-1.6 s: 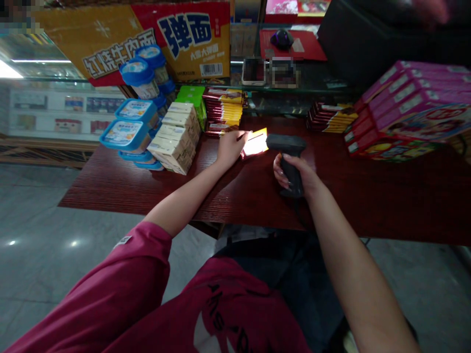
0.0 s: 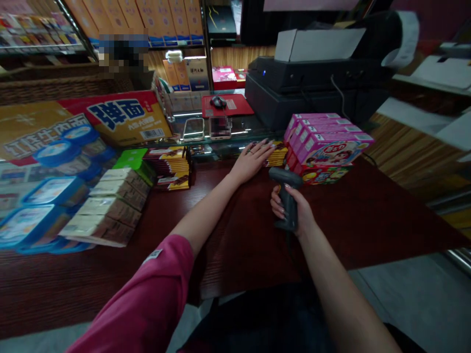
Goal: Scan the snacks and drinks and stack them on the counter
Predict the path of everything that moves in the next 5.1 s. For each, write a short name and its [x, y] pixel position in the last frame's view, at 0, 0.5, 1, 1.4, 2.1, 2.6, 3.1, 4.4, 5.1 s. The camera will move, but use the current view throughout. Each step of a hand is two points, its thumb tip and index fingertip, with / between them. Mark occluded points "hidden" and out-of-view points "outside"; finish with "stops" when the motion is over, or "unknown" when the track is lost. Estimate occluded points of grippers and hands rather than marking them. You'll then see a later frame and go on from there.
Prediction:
dark gray handheld barcode scanner: [288, 193] [269, 203] [243, 217] [232, 219] [240, 213] [288, 195] [289, 195] [245, 215] [239, 219]
yellow and maroon snack packet: [274, 146] [258, 152] [258, 152] [258, 152] [258, 152] hidden hidden hidden hidden
yellow and maroon snack packet: [173, 180] [176, 181] [205, 182] [208, 190] [209, 187] [268, 147] [276, 146] [267, 146] [267, 146]
yellow and maroon snack packet: hidden hidden [173, 184] [173, 184] [173, 184] [173, 184] [173, 184] [208, 186] [218, 201]
left hand: [262, 161]/[273, 148] [176, 191]/[175, 176] [187, 187]/[193, 186] [198, 195]/[202, 184] [200, 194]/[201, 178] [254, 160]/[264, 147] [274, 153]/[278, 144] [198, 186]/[203, 187] [213, 204]/[214, 186]
right hand: [282, 186]/[276, 192] [266, 198]/[259, 203] [241, 213]/[235, 219] [225, 220]/[223, 223] [234, 210]/[232, 215] [286, 185]/[278, 191] [287, 183]/[279, 189] [240, 208]/[238, 214] [234, 219]/[230, 223]

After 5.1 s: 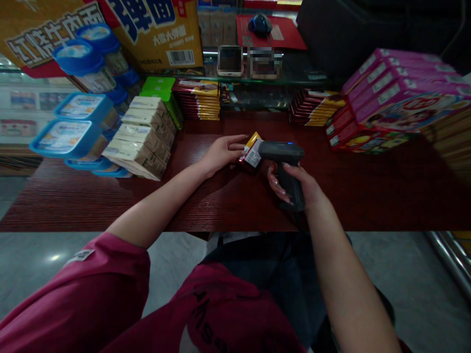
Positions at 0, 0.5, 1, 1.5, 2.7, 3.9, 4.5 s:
dark gray handheld barcode scanner: [286, 168] [287, 168] [298, 163] [327, 162] [311, 162] [293, 167] [319, 160]
yellow and maroon snack packet: [252, 151] [252, 149] [254, 128] [328, 94] [322, 93] stops
yellow and maroon snack packet: [197, 85] [197, 85] [197, 85] [197, 85] [223, 111] [256, 135] [310, 82]
left hand: [247, 153]/[248, 136] [243, 154]/[248, 134] [250, 132]/[248, 113] [316, 105]/[331, 98] [219, 114]/[222, 107] [248, 140]/[254, 129] [282, 103]/[305, 82]
right hand: [284, 165]/[271, 171] [282, 162]/[273, 172] [298, 153]/[284, 161] [336, 144]/[318, 152] [309, 152]/[299, 158] [290, 165]/[281, 171] [320, 146]/[303, 153]

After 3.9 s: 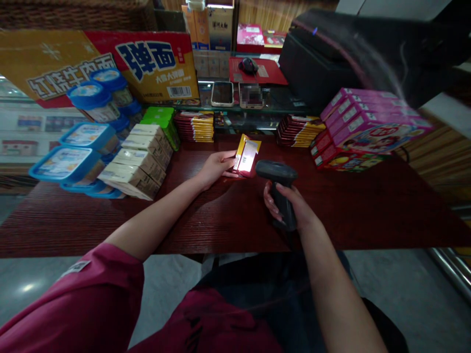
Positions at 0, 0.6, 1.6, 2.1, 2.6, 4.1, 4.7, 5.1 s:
dark gray handheld barcode scanner: [279, 187] [302, 180] [302, 182] [298, 183] [285, 188] [316, 181] [312, 181] [306, 181]
yellow and maroon snack packet: [247, 156] [289, 114] [304, 118] stops
yellow and maroon snack packet: [195, 115] [195, 115] [195, 115] [200, 117] [241, 150] [291, 158] [295, 156] [296, 156]
left hand: [239, 161]/[244, 151] [267, 130]/[285, 114] [217, 145]/[225, 126] [194, 130]/[199, 121] [231, 152]/[233, 148] [277, 169]/[291, 163] [292, 160]/[302, 155] [234, 149]/[246, 134]
right hand: [276, 185]/[269, 191] [302, 169]/[289, 174] [301, 170]/[291, 175] [295, 172]/[289, 177] [283, 184]/[273, 187] [317, 167]/[306, 173] [314, 168]/[302, 173] [304, 172]/[294, 176]

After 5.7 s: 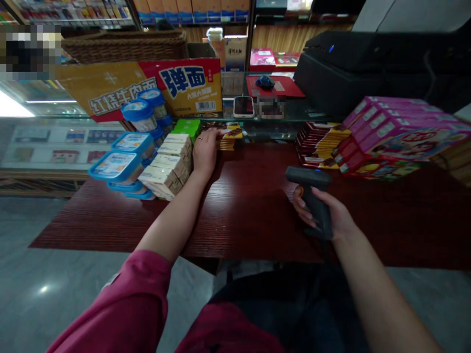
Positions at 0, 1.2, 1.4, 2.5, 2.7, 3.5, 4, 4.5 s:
dark gray handheld barcode scanner: [311, 195] [275, 175] [280, 173] [355, 150] [345, 153] [293, 172] [286, 176] [280, 178]
yellow and maroon snack packet: [227, 129] [251, 159] [251, 160] [327, 153] [322, 158] stops
yellow and maroon snack packet: hidden [220, 129] [220, 129] [220, 129] [220, 129] [223, 131] [244, 165] [246, 168]
left hand: [217, 140]/[223, 133] [243, 152]/[246, 152] [241, 152]/[244, 154] [314, 167]/[324, 165] [295, 160]/[303, 153] [217, 140]/[222, 134] [236, 158]/[238, 156] [238, 160]/[241, 159]
right hand: [311, 190]/[300, 196] [271, 171]/[266, 178] [275, 168]/[272, 178] [367, 134]/[344, 149] [351, 140]/[332, 154] [293, 165]/[283, 174] [283, 173]/[275, 182] [275, 177]/[271, 183]

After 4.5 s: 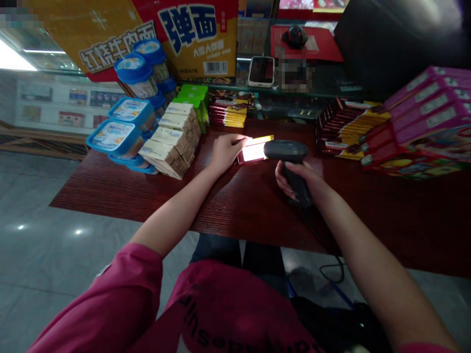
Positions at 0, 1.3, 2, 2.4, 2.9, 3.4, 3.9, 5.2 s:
dark gray handheld barcode scanner: [291, 167] [407, 142] [344, 151] [310, 163] [298, 167] [301, 163] [388, 143] [326, 181]
yellow and maroon snack packet: [255, 149] [341, 142] [350, 147] [350, 147] [350, 147] [350, 147] hidden hidden
yellow and maroon snack packet: [228, 106] [228, 106] [228, 106] [239, 107] [260, 138] [257, 133] [338, 131] [353, 144]
left hand: [246, 140]/[250, 139] [331, 155]/[336, 160] [255, 125]/[266, 110] [233, 119]/[240, 112] [251, 133]/[255, 130] [246, 125]/[249, 121] [320, 139]/[328, 136] [222, 123]/[228, 105]
right hand: [285, 165]/[279, 170] [439, 127]/[387, 141] [350, 144]/[326, 153] [310, 158]/[297, 165] [292, 166]/[284, 170] [296, 159]/[286, 165] [411, 133]/[373, 142] [337, 174]/[302, 172]

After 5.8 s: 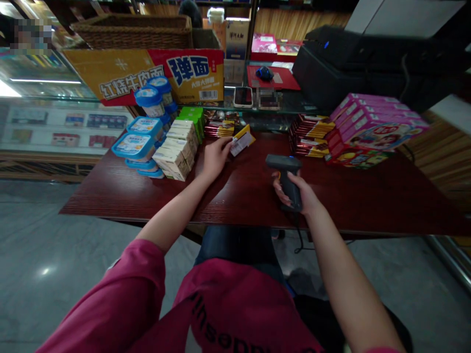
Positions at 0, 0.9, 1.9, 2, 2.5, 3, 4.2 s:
dark gray handheld barcode scanner: [286, 177] [277, 174] [321, 174] [319, 175] [285, 158] [267, 146] [282, 150]
yellow and maroon snack packet: [241, 140] [247, 161] [317, 141] stops
yellow and maroon snack packet: [220, 126] [220, 126] [220, 126] [220, 126] [220, 126] [224, 126] [244, 133]
left hand: [231, 143]/[233, 138] [240, 154]/[243, 153] [306, 150]/[318, 143] [301, 149]/[313, 138] [223, 135]/[222, 121] [216, 133]/[221, 129] [236, 135]/[239, 131]
right hand: [287, 173]/[275, 176] [277, 169]/[267, 176] [330, 162]/[315, 167] [329, 162]/[314, 167] [286, 148]/[277, 156] [265, 134]/[257, 144] [282, 141]/[273, 150]

